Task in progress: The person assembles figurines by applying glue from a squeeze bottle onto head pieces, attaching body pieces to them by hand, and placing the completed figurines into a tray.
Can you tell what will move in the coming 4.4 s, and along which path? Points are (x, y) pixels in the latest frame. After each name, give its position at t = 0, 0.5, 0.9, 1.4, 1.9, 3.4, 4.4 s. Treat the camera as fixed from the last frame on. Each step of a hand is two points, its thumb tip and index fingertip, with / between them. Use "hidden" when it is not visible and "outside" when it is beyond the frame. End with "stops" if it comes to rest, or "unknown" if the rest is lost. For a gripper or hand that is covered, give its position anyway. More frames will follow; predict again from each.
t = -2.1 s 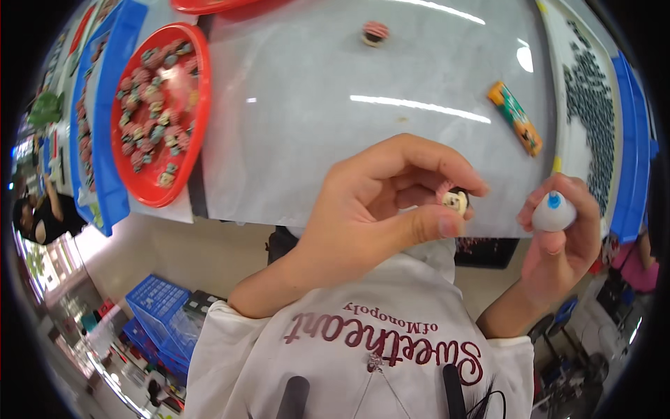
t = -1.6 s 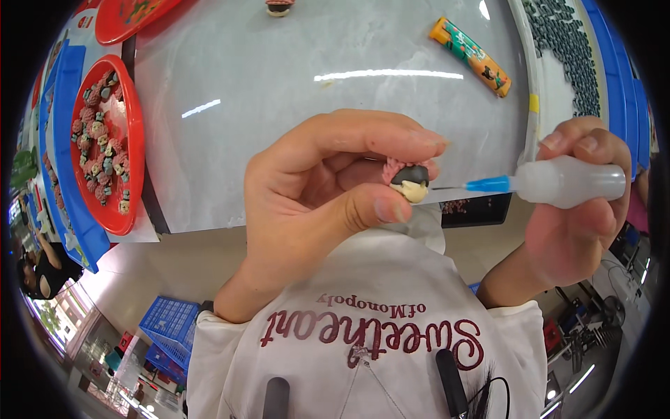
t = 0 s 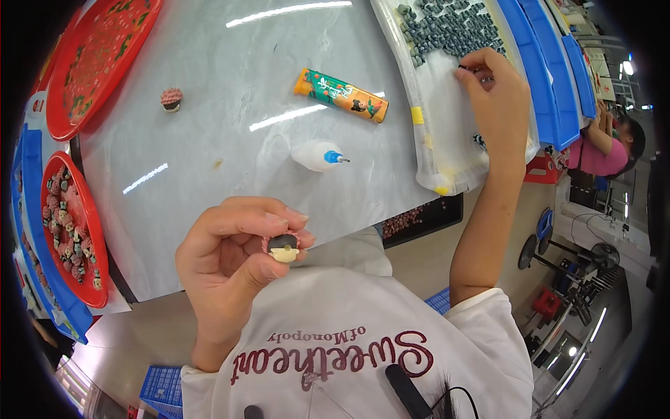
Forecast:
pink-haired figurine head: (282, 247) (303, 253) (304, 256) (307, 258) (307, 260) (333, 251) hidden
gray-blue figurine body: (464, 69) (408, 228) (333, 256) (322, 257) (331, 254) (326, 272) hidden
left hand: (286, 273)/(270, 223) (309, 274)/(295, 219) (316, 296)/(290, 227) (318, 291)/(293, 237) (307, 272)/(294, 240) (313, 275)/(303, 255) (178, 150)/(184, 119)
right hand: (466, 72)/(470, 63) (416, 236)/(404, 184) (337, 271)/(349, 247) (328, 251)/(342, 239) (320, 275)/(337, 246) (322, 287)/(326, 238) (323, 182)/(335, 125)

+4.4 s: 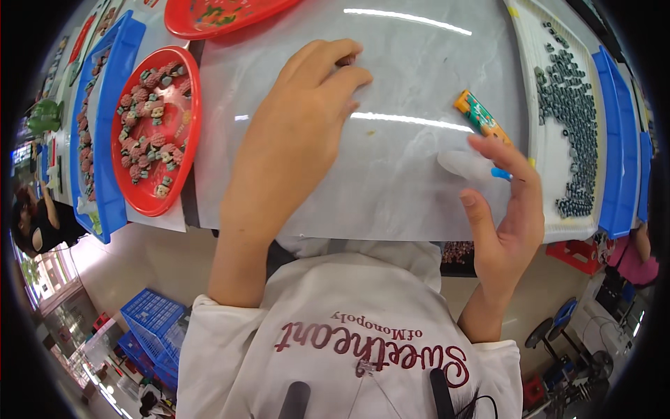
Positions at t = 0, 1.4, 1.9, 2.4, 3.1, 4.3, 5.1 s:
pink-haired figurine head: (345, 61) (438, 216) (443, 220) (484, 225) (467, 239) (446, 242) (448, 240)
gray-blue figurine body: hidden hidden hidden hidden (496, 251) (453, 246) (448, 248)
glue squeeze bottle with blue nozzle: (469, 166) (520, 257) (517, 188) (469, 169) stops
left hand: (342, 99)/(362, 77) (441, 253)/(416, 180) (436, 260)/(412, 199) (422, 257)/(397, 205) (442, 280)/(433, 220) (444, 281)/(436, 225) (439, 268)/(417, 227)
right hand: (464, 187)/(494, 148) (522, 339)/(561, 239) (506, 202)/(548, 169) (568, 200)/(576, 185) (502, 256)/(497, 234) (441, 256)/(473, 240) (433, 263)/(464, 246)

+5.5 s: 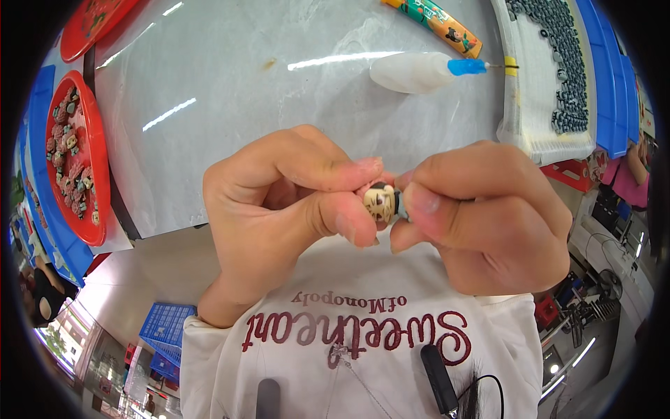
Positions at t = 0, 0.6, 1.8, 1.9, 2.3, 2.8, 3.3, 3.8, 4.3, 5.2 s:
pink-haired figurine head: (379, 202) (394, 226) (387, 195) (379, 188) (367, 193) (349, 201) (342, 216) (326, 213) (326, 205) (328, 204)
gray-blue figurine body: (401, 204) (409, 249) (379, 227) (377, 228) (366, 234) (351, 242) (334, 250) (322, 244) (323, 236) (326, 235)
left hand: (381, 225)/(353, 173) (368, 242)/(350, 122) (359, 217)/(357, 208) (358, 213)/(349, 196) (163, 189)/(168, 168) (351, 254)/(343, 225) (307, 255)/(307, 227) (305, 238)/(295, 225) (305, 228)/(299, 217) (308, 224)/(304, 218)
right hand: (390, 206)/(434, 206) (393, 317)/(383, 201) (354, 259)/(396, 191) (347, 234)/(387, 167) (318, 296)/(342, 158) (340, 244)/(345, 181) (316, 286)/(332, 173) (313, 272)/(317, 177) (307, 269)/(319, 167) (313, 264)/(319, 169)

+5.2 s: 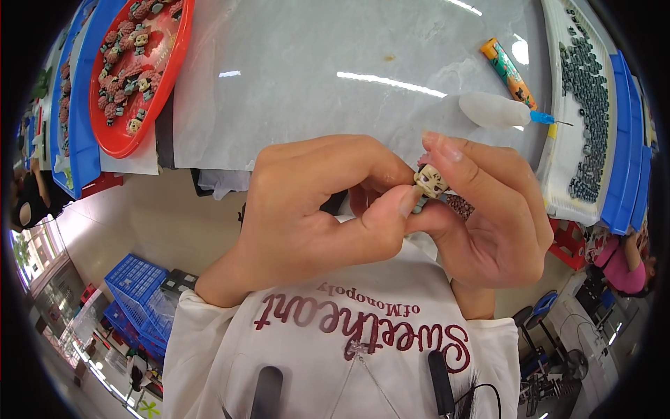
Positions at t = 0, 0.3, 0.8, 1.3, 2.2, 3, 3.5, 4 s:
pile of assembled pink-haired figurines: (129, 67) (129, 67) (129, 67) (129, 67) (148, 54) (126, 63) (136, 58) (139, 57)
left hand: (396, 194)/(396, 187) (400, 194)/(397, 187) (400, 205)/(399, 189) (391, 201)/(391, 187) (152, 36)/(133, 13) (118, 102)/(113, 79) (148, 74)/(150, 45) (161, 78)/(130, 42)
right hand: (401, 226)/(449, 143) (400, 234)/(452, 143) (407, 237)/(467, 154) (397, 232)/(451, 160) (420, 169)/(439, 142) (432, 156)/(439, 150) (429, 146)/(432, 145) (430, 147)/(432, 145)

